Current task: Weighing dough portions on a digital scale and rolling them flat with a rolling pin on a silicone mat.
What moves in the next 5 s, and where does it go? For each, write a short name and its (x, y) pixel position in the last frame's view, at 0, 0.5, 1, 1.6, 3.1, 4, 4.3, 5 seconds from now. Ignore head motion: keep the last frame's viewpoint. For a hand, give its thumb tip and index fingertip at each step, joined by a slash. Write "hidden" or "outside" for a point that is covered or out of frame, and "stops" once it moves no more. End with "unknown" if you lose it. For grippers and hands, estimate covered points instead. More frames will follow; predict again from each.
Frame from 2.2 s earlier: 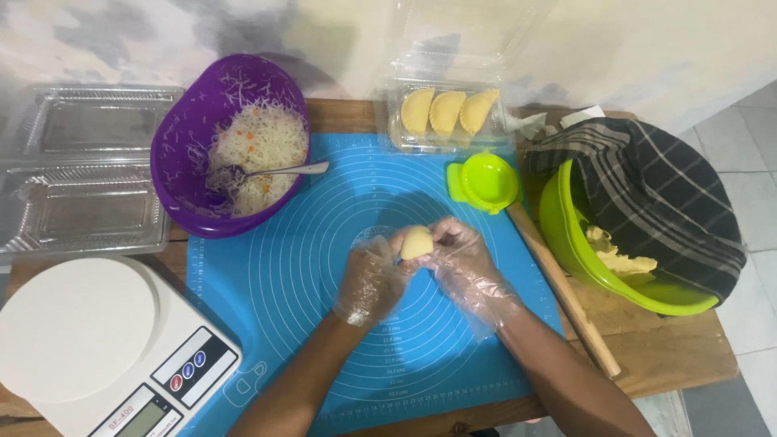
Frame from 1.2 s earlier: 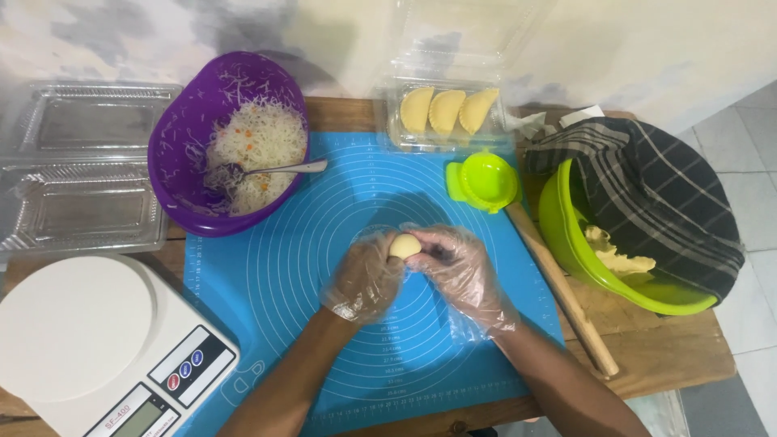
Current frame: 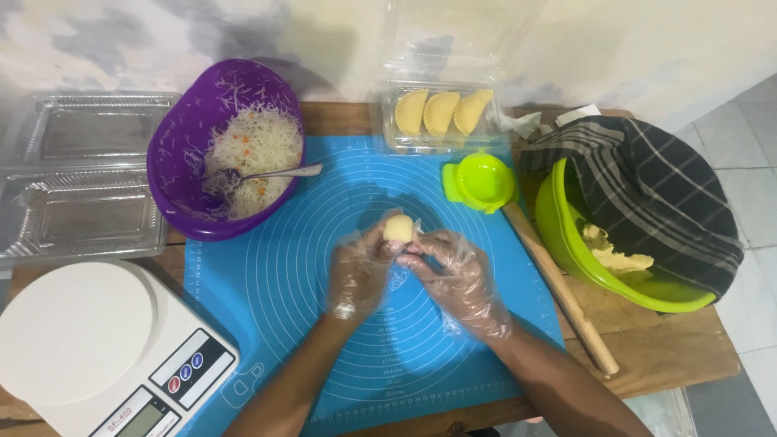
small yellow dough piece: (398, 229) (413, 231) (412, 235) (408, 236) (420, 239) (421, 242) (403, 231) (418, 233)
left hand: (402, 240)/(396, 212) (414, 247)/(405, 217) (401, 232)/(397, 226) (409, 236)/(395, 232) (398, 230)/(407, 222) (413, 253)/(410, 248) (398, 240)/(386, 248) (408, 234)/(413, 228)
right hand: (401, 256)/(410, 243) (411, 238)/(416, 212) (407, 246)/(412, 223) (395, 246)/(403, 226) (409, 245)/(421, 222) (395, 244)/(418, 233) (397, 256)/(407, 217) (411, 243)/(428, 212)

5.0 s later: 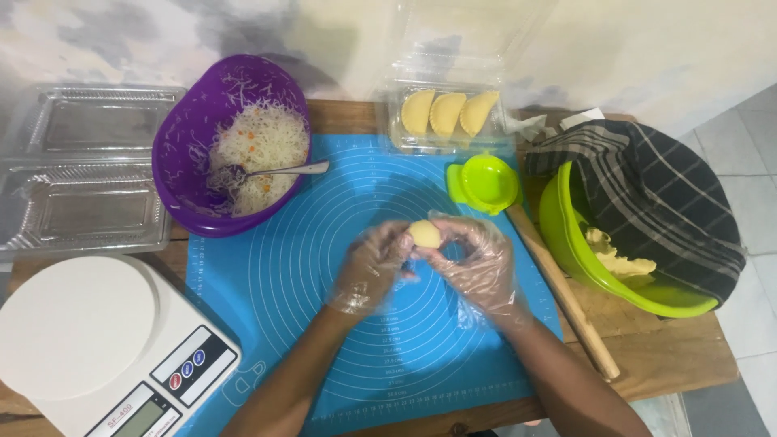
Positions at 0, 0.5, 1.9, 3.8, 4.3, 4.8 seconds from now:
small yellow dough piece: (424, 234) (421, 240) (407, 249) (390, 260) (394, 262) (415, 272)
wooden rolling pin: (562, 291) (562, 291) (562, 291) (559, 291) (555, 311) (560, 317)
left hand: (414, 235)/(419, 230) (431, 255)/(411, 228) (421, 265)/(385, 239) (356, 238)/(392, 230) (426, 366)/(420, 321) (411, 299)/(430, 270)
right hand: (417, 244)/(435, 213) (398, 252)/(413, 216) (429, 229)/(445, 217) (558, 319)/(572, 283) (571, 349)/(572, 305) (576, 354)/(575, 312)

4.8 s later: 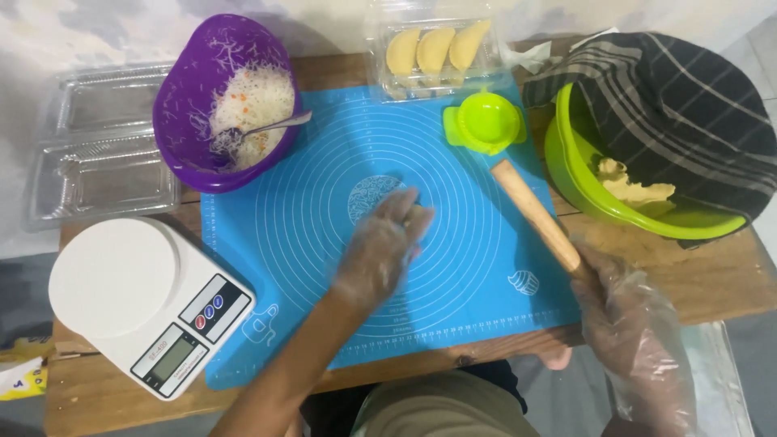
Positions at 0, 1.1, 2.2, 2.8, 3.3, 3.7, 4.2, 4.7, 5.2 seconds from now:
small yellow dough piece: (414, 216) (376, 212) (376, 212) (376, 212) (376, 212) (376, 212) (382, 239) (377, 202) (377, 202)
wooden rolling pin: (559, 244) (397, 210) (397, 215) (397, 225) (390, 190) (392, 211) (400, 243) (392, 198) (392, 198)
left hand: (413, 244)/(430, 214) (364, 142)/(358, 155) (366, 199)/(347, 170) (365, 209)/(345, 177) (357, 162)/(340, 137) (359, 192)/(342, 165) (375, 240)/(355, 208) (368, 165)/(347, 147) (367, 168)/(351, 149)
right hand: (580, 283)/(579, 242) (423, 207)/(425, 208) (440, 183)/(424, 180) (426, 193)/(419, 166) (416, 167)/(411, 134) (426, 190)/(424, 149) (440, 224)/(441, 173) (423, 171)/(423, 114) (428, 173)/(421, 119)

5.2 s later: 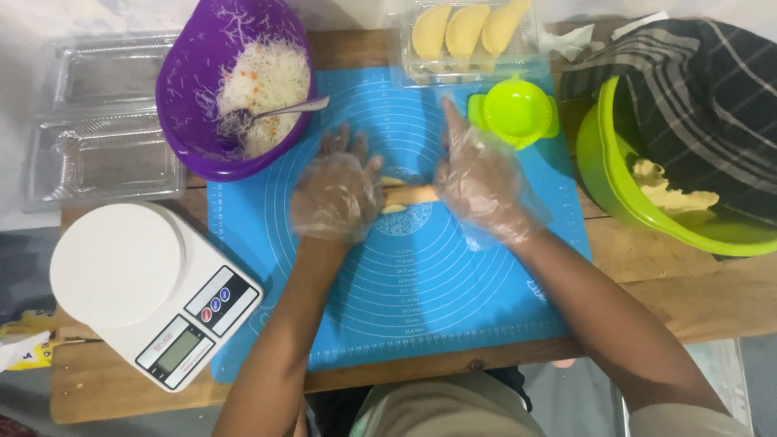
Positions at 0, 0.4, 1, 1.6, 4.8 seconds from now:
small yellow dough piece: (391, 195) (403, 236) (393, 236) (377, 253) (402, 245)
wooden rolling pin: (408, 194) (428, 238) (450, 312) (401, 251) (410, 241)
left hand: (382, 160)/(365, 136) (405, 260)/(397, 205) (391, 239)/(378, 217) (374, 223)/(341, 243) (379, 181)/(350, 140)
right hand: (448, 167)/(443, 108) (448, 241)/(435, 215) (495, 298)/(492, 286) (447, 260)/(442, 252) (450, 187)/(458, 123)

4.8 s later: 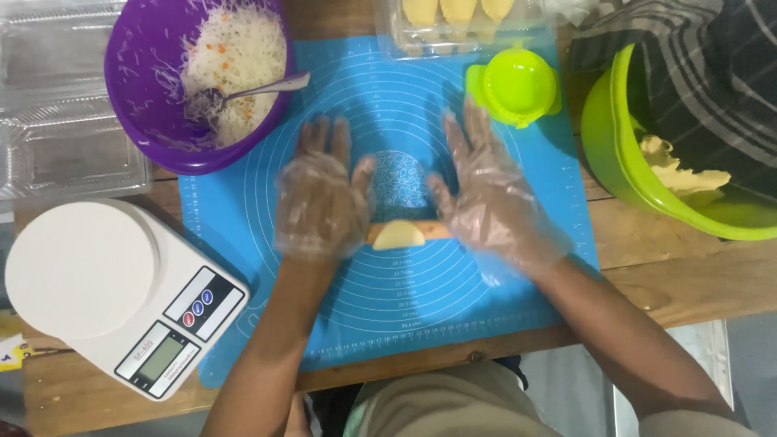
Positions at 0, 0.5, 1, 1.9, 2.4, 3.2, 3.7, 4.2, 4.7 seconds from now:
small yellow dough piece: (398, 235) (403, 260) (413, 289) (410, 259) (427, 286) (398, 260) (401, 259) (400, 266) (400, 266)
wooden rolling pin: (407, 231) (410, 260) (417, 288) (417, 259) (413, 290) (450, 310) (484, 225) (430, 256) (414, 263)
left hand: (371, 166)/(337, 120) (355, 217)/(354, 167) (396, 275)/(365, 220) (321, 222)/(328, 211) (422, 296)/(415, 304) (363, 251)/(359, 224) (387, 249)/(378, 215) (340, 239)/(326, 234) (386, 224)/(354, 174)
right hand: (449, 172)/(457, 99) (474, 193)/(435, 171) (487, 244)/(452, 210) (492, 199)/(451, 174) (458, 292)/(458, 261) (510, 299)/(499, 290) (531, 269)/(541, 246) (485, 279)/(490, 257) (451, 236)/(455, 195)

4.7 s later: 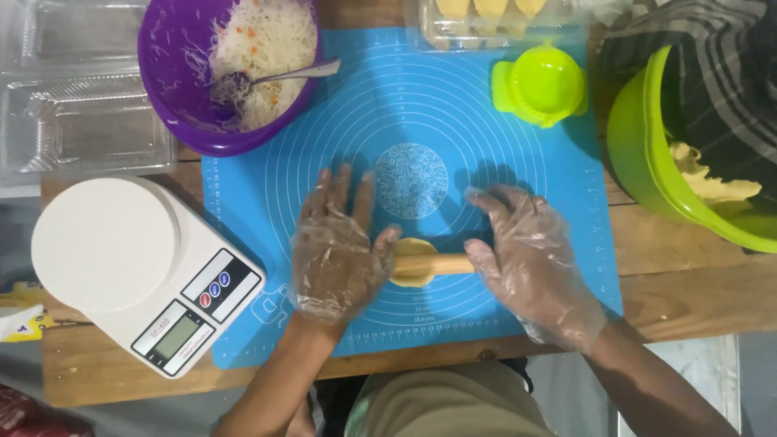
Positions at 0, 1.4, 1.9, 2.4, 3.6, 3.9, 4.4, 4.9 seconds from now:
small yellow dough piece: (412, 262) (420, 285) (412, 231) (416, 286) (409, 261) (411, 252) stops
wooden rolling pin: (427, 263) (430, 285) (429, 230) (431, 287) (439, 329) (429, 290) (419, 252) (424, 246)
left hand: (402, 223)/(371, 170) (365, 278)/(356, 220) (369, 181)/(361, 134) (411, 294)/(386, 229) (386, 262)/(373, 255) (357, 246)/(370, 242) (401, 204)/(368, 157) (397, 209)/(369, 155)
right hand: (466, 238)/(472, 197) (464, 268)/(468, 206) (454, 194)/(464, 133) (456, 282)/(455, 222) (500, 325)/(494, 308) (490, 292)/(482, 283) (445, 228)/(451, 185) (438, 223)/(450, 166)

